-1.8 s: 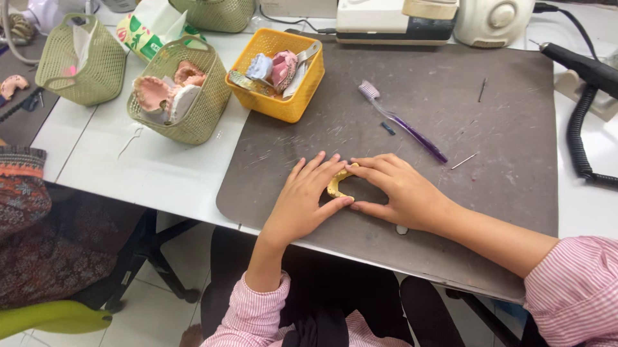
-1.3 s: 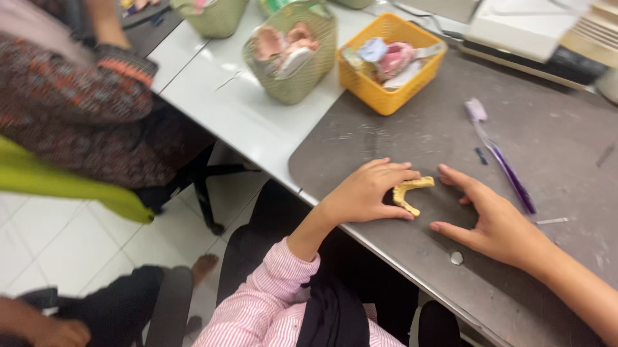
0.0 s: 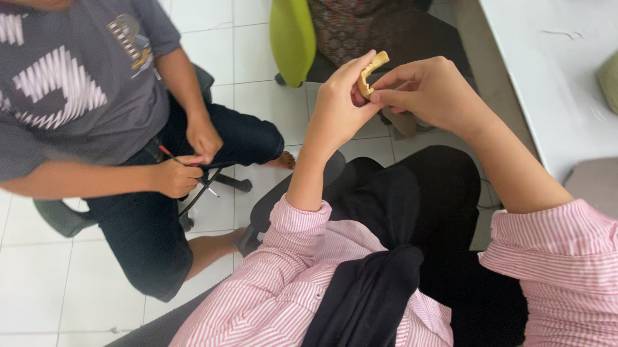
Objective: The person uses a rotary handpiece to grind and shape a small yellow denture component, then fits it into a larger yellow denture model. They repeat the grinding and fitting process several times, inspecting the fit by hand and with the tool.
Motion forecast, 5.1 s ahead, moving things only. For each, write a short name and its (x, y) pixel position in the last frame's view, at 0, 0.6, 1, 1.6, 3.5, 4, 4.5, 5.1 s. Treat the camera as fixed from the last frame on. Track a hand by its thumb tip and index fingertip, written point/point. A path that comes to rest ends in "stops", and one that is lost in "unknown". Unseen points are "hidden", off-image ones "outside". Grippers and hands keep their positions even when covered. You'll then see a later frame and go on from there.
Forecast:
yellow denture model: (370, 73) (320, 89) (311, 91) (270, 64) (238, 103) (235, 110) (294, 133) outside
left hand: (382, 103)/(373, 52) (340, 106)/(315, 70) (331, 106)/(306, 75) (249, 78)/(271, 55) (223, 114)/(241, 96) (220, 120)/(238, 100) (285, 135)/(302, 120) outside
right hand: (379, 102)/(376, 92) (327, 92)/(330, 90) (333, 85)/(335, 82) (495, 51)/(492, 49) (474, 72)/(476, 74) (468, 72)/(475, 67) (468, 74)/(475, 69) (465, 67)/(468, 62)

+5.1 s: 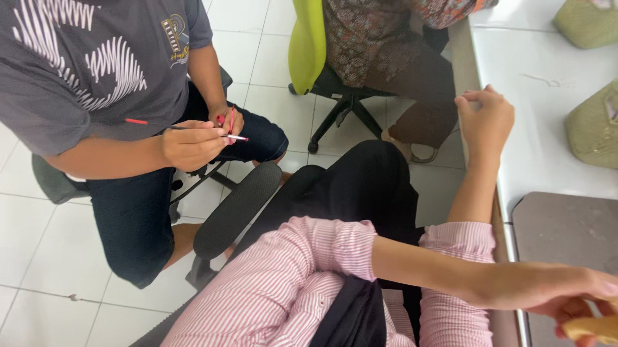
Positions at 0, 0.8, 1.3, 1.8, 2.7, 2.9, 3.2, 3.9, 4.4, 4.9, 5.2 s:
yellow denture model: (593, 329) (273, 128) (281, 128) (420, 183) (315, 122) (318, 119) (316, 126) (299, 126) (315, 135) (331, 145) (299, 143)
left hand: (590, 278)/(615, 312) (254, 135)/(274, 120) (262, 136)/(283, 121) (388, 167)/(422, 175) (302, 132)/(308, 116) (308, 128)/(312, 118) (300, 141)/(310, 127) (412, 238)/(416, 237) (449, 300)/(448, 302) (410, 242)/(422, 239) (402, 239)/(404, 237)
right hand: (463, 101)/(466, 97) (469, 94)/(471, 84) (474, 90)/(480, 83) (460, 98)/(463, 92) (317, 132)/(319, 124) (318, 134)/(321, 125) (317, 135)/(320, 127) (309, 139)/(314, 130) (516, 217)/(528, 213) (339, 156)/(345, 144) (304, 155)/(311, 144)

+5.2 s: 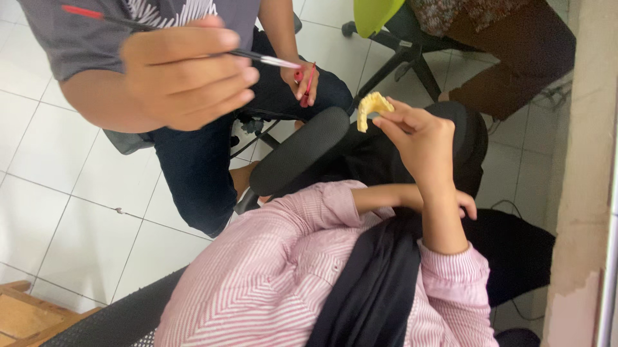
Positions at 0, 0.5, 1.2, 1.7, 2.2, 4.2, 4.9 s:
yellow denture model: (373, 107) (366, 90) (383, 61) (393, 53) (374, 49) (386, 93) (406, 121)
left hand: (450, 228)/(452, 226) (423, 138)/(427, 129) (481, 154)/(496, 142) (383, 89)/(376, 57) (361, 65)/(367, 45) (365, 96)/(381, 92) (416, 129)/(415, 140)
right hand: (377, 122)/(386, 110) (376, 101)/(383, 95) (396, 64)/(404, 59) (407, 66)/(407, 61) (381, 63)/(385, 58) unknown

